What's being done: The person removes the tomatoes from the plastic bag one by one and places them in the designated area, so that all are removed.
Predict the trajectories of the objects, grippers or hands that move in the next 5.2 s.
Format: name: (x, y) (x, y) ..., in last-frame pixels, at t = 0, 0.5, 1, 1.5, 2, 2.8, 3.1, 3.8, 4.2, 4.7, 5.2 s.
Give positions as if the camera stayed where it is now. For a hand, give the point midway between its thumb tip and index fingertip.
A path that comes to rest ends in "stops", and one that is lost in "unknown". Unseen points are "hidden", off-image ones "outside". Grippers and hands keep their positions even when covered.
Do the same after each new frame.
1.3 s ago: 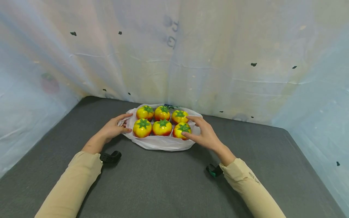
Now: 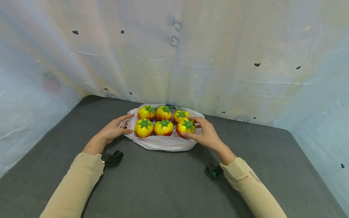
yellow-red tomato: (186, 128) (193, 121) (202, 118) (210, 116) (217, 117) (216, 121) stops
right hand: (184, 127) (191, 120) (200, 116) (207, 115) (215, 114) (213, 118) (213, 118) (210, 110) (196, 107) (185, 111) (181, 116)

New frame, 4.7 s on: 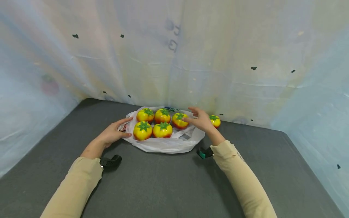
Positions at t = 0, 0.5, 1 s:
right hand: (183, 113) (179, 118) (180, 119)

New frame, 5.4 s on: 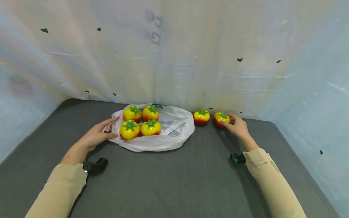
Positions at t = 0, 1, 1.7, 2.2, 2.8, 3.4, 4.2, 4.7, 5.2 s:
right hand: (223, 118) (228, 112) (217, 109) (207, 110) (195, 113) (183, 115) (167, 120) (160, 124) (154, 125)

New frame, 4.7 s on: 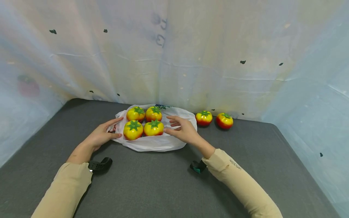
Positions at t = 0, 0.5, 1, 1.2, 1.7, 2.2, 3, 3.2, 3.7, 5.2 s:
yellow-red tomato: (154, 128) (154, 128) (154, 129) (153, 129) (154, 129) (155, 128) (165, 124) (168, 124) (178, 122) (213, 122)
right hand: (163, 124) (157, 125) (154, 126) (153, 128) (153, 129) (155, 128) (166, 124) (169, 123) (179, 122) (214, 122)

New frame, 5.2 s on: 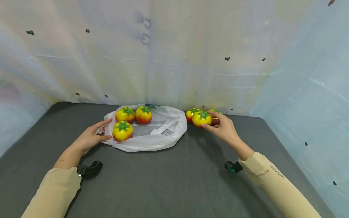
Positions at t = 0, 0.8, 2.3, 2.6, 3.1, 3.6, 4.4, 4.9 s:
yellow-red tomato: (202, 119) (222, 112) (233, 116) stops
right hand: (203, 119) (223, 112) (235, 116) (235, 117) (235, 118) (237, 117) (236, 110) (226, 107)

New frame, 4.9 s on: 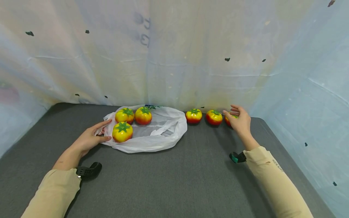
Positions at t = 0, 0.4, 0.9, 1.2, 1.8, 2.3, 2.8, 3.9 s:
right hand: (226, 108) (220, 108) (211, 109) (206, 110) (195, 112) (187, 114) (177, 114) (156, 114)

